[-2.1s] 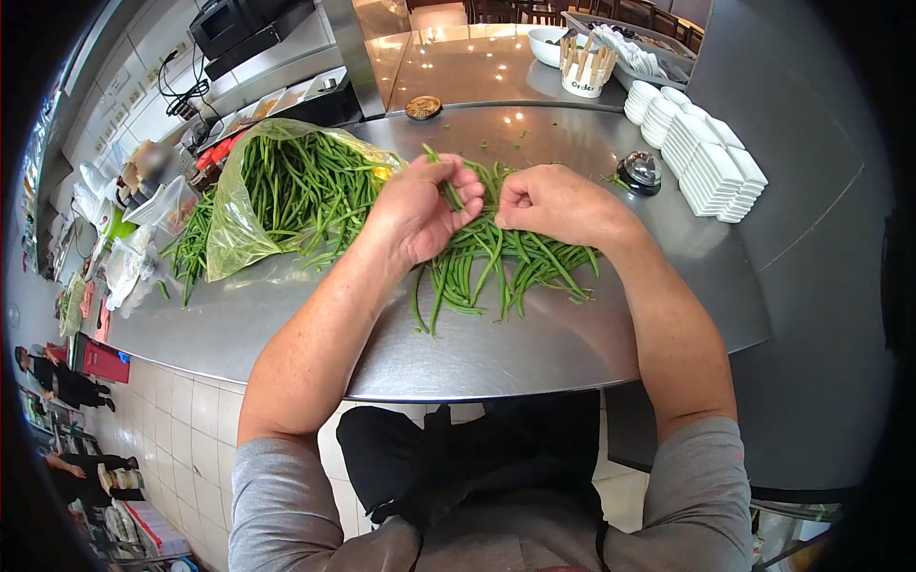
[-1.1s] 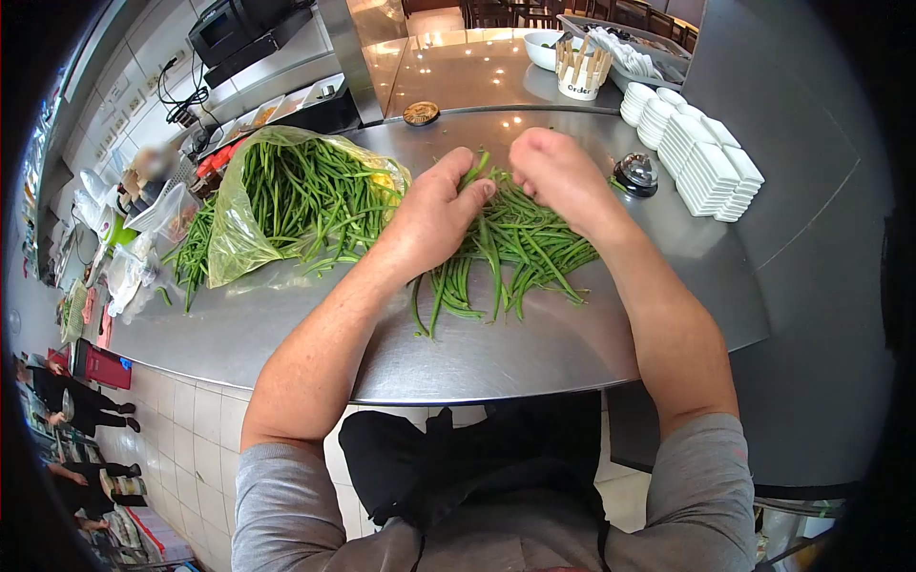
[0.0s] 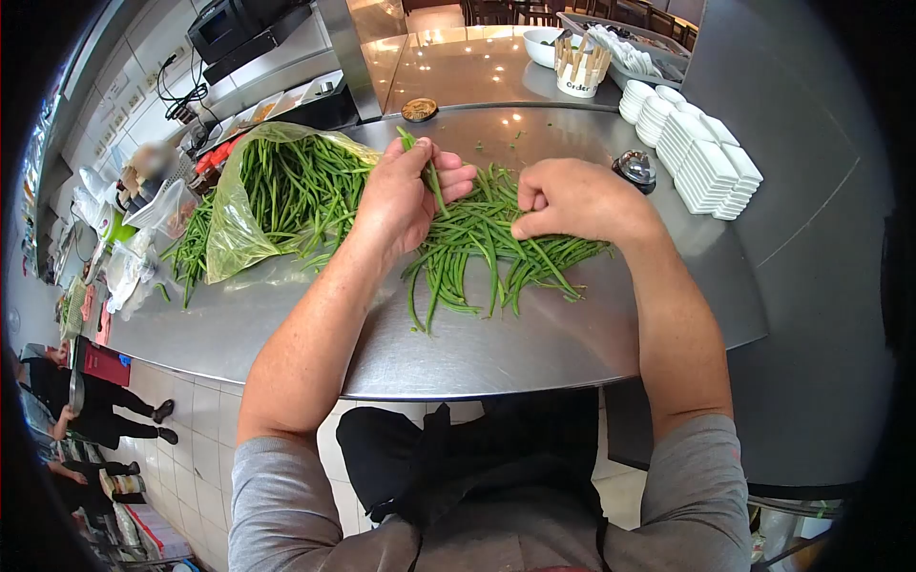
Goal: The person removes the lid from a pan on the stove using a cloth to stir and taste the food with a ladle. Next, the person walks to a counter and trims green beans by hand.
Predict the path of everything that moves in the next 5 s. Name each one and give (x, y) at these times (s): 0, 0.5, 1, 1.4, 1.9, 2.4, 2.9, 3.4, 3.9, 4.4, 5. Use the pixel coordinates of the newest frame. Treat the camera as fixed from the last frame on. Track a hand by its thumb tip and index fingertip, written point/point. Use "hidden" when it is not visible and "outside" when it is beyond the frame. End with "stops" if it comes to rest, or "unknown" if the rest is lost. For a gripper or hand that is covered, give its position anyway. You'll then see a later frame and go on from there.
handful of green beans: (428, 172) (489, 181) (453, 163) (417, 165) (462, 181) (478, 179) (438, 152) (426, 175) (458, 155) (423, 154) (422, 135)
left hand: (426, 138)/(436, 146) (503, 192)/(499, 195) (470, 159)/(479, 166) (423, 133)/(433, 146) (460, 191)/(452, 185) (472, 192)/(468, 184) (456, 148)/(466, 153) (430, 144)/(441, 146) (483, 163)/(474, 171) (422, 134)/(434, 139) (429, 115)/(442, 127)
right hand: (538, 212)/(544, 209) (507, 174)/(511, 174) (501, 188)/(501, 194) (493, 227)/(512, 223) (507, 193)/(506, 192) (505, 182)/(504, 183) (486, 184)/(490, 188) (509, 207)/(512, 198) (508, 164)/(505, 164) (487, 171)/(482, 175) (521, 162)/(535, 165)

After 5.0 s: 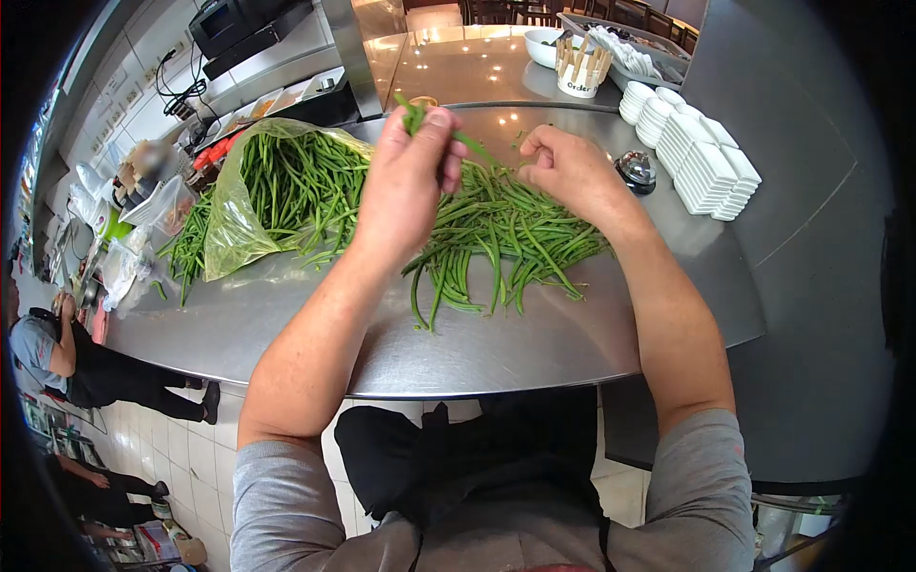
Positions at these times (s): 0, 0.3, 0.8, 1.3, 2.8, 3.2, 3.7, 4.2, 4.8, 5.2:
handful of green beans: (429, 132) (428, 158) (479, 175) (436, 146) (470, 167) (478, 167) (432, 148) (442, 173) (484, 189) (477, 171)
left hand: (437, 112)/(449, 124) (435, 130)/(447, 142) (480, 189)/(479, 176) (448, 143)/(459, 143) (483, 178)/(473, 173) (488, 176)/(476, 173) (451, 140)/(451, 149) (450, 141)/(460, 148) (482, 198)/(481, 182) (494, 189)/(486, 182)
right hand: (525, 161)/(539, 164) (495, 199)/(509, 200) (500, 169)/(500, 170) (498, 177)/(488, 184) (501, 164)/(500, 162) (509, 156)/(516, 169) (491, 177)/(486, 182) (518, 176)/(533, 184) (506, 192)/(509, 188) (498, 179)/(498, 173)

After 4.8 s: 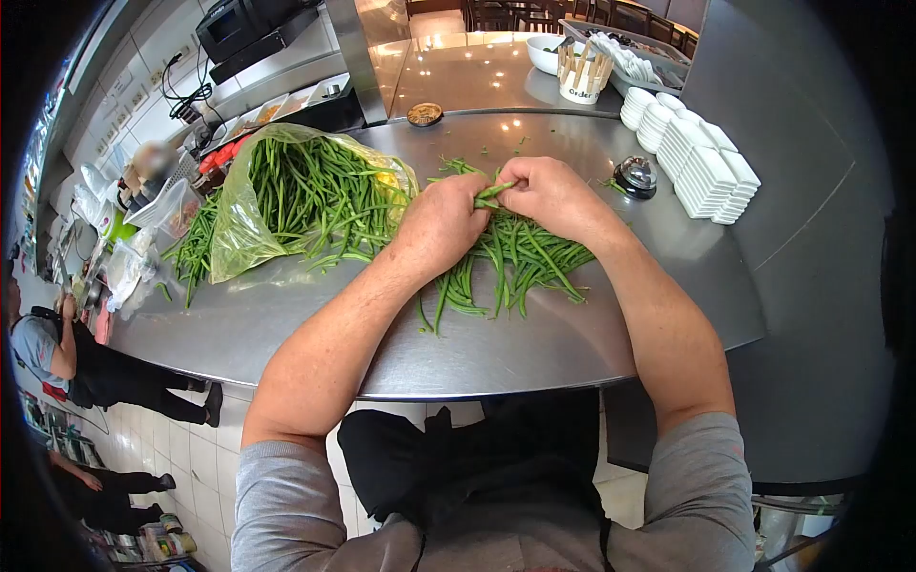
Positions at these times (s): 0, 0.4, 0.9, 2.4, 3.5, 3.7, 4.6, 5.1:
handful of green beans: (488, 194) (481, 177) (490, 196) (471, 176) (456, 162) (457, 173) (484, 186) (482, 183)
left hand: (486, 204)/(485, 188) (497, 194)/(490, 187) (483, 205)/(483, 189) (463, 189)/(458, 180) (476, 164)/(479, 167) (470, 162)/(477, 162) (461, 203)/(468, 183) (466, 196)/(469, 176)
right hand: (509, 197)/(512, 194) (501, 185)/(501, 179) (510, 192)/(517, 193) (518, 184)/(516, 180) (500, 192)/(503, 199) (515, 181)/(519, 180) stops

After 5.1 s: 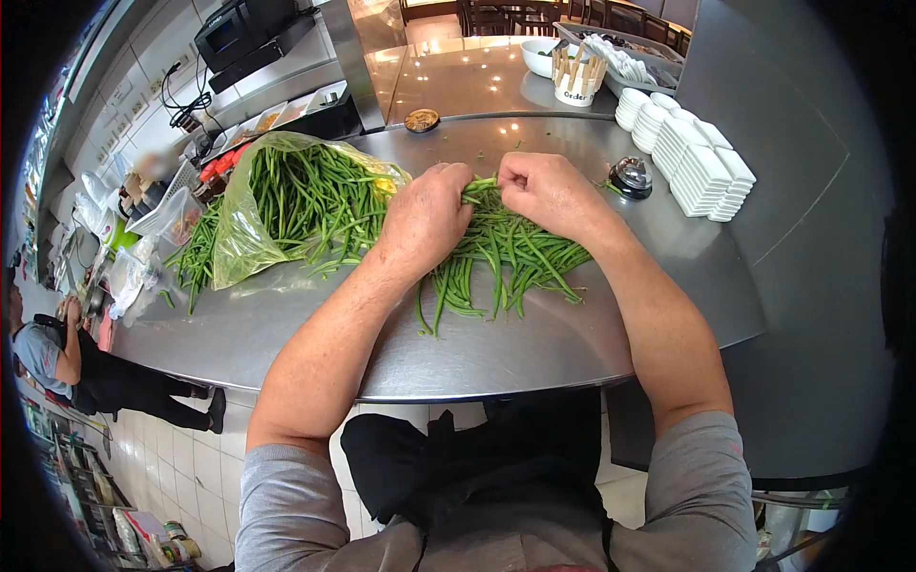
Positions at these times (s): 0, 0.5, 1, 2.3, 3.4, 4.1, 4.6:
handful of green beans: (478, 187) (435, 160) (408, 135) hidden hidden hidden hidden
left hand: (463, 200)/(466, 181) (452, 152)/(462, 157) (429, 123)/(427, 131) (511, 244)/(488, 203) (497, 238)/(494, 219) (489, 207)/(493, 195) (483, 201)/(482, 190)
right hand: (511, 185)/(513, 186) (497, 187)/(488, 195) (535, 154)/(537, 157) (552, 207)/(555, 203) (519, 217)/(521, 202) (522, 201)/(520, 195) (521, 184)/(522, 181)

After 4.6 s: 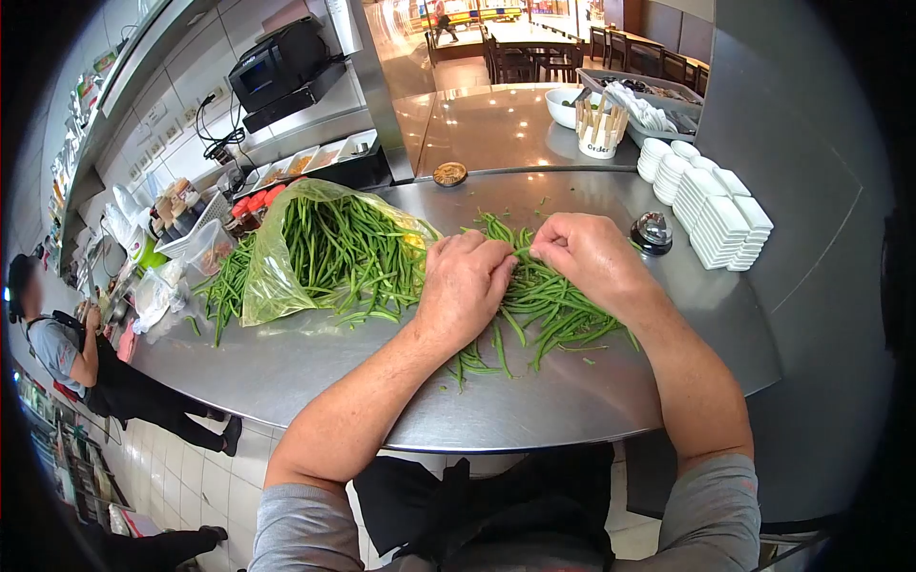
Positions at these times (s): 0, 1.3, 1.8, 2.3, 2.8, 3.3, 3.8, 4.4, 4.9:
handful of green beans: (520, 253) (516, 230) (495, 237) (491, 250) (520, 262) (486, 239) (498, 251) stops
left hand: (507, 264)/(506, 254) (499, 238)/(502, 235) (473, 233)/(467, 242) (517, 264)/(512, 250) (518, 271)/(515, 268) (499, 239)/(501, 242) (491, 234)/(500, 234) (496, 250)/(490, 251) (502, 263)/(492, 258)
right hand: (543, 249)/(545, 245) (554, 215)/(549, 221) (578, 262)/(574, 256) (552, 244)/(552, 240) (540, 257)/(545, 256) (540, 244)/(533, 255) (520, 273)/(516, 285) (507, 275)/(502, 254) (523, 246)/(518, 243)

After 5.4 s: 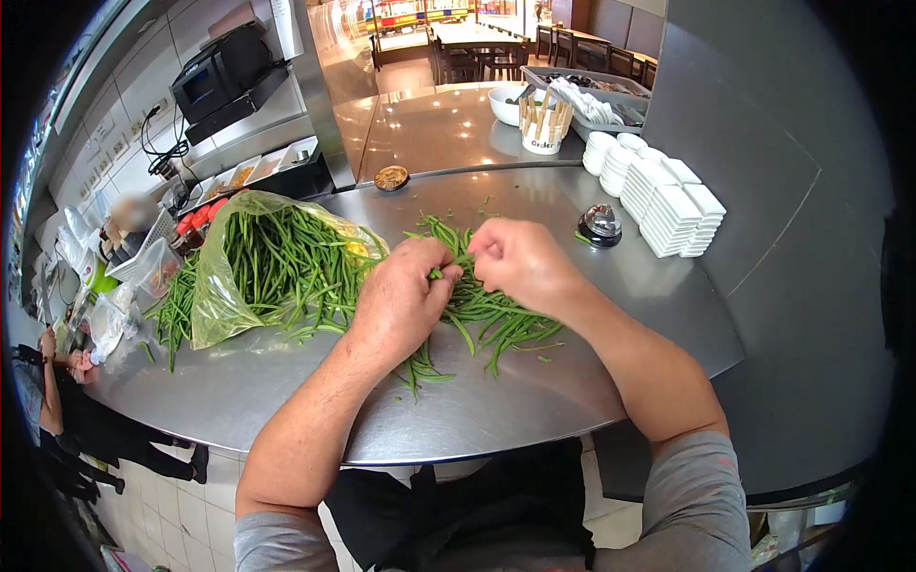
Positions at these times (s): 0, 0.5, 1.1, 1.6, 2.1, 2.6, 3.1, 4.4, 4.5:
handful of green beans: (447, 270) (410, 233) (429, 251) (463, 281) (409, 243) (439, 258) (466, 275) (416, 246) (417, 245)
left hand: (451, 273)/(442, 267) (411, 223)/(415, 228) (427, 237)/(439, 244) (474, 285)/(470, 276) (424, 232)/(436, 236) (451, 249)/(463, 260) (477, 274)/(474, 262) (426, 235)/(432, 235) (428, 235)/(433, 236)
right hand: (473, 258)/(477, 260) (462, 270)/(456, 276) (520, 259)/(508, 238) (494, 261)/(504, 258) (480, 238)/(475, 246) (515, 241)/(529, 244) (518, 256)/(518, 255) (488, 270)/(482, 274) (490, 272)/(486, 276)

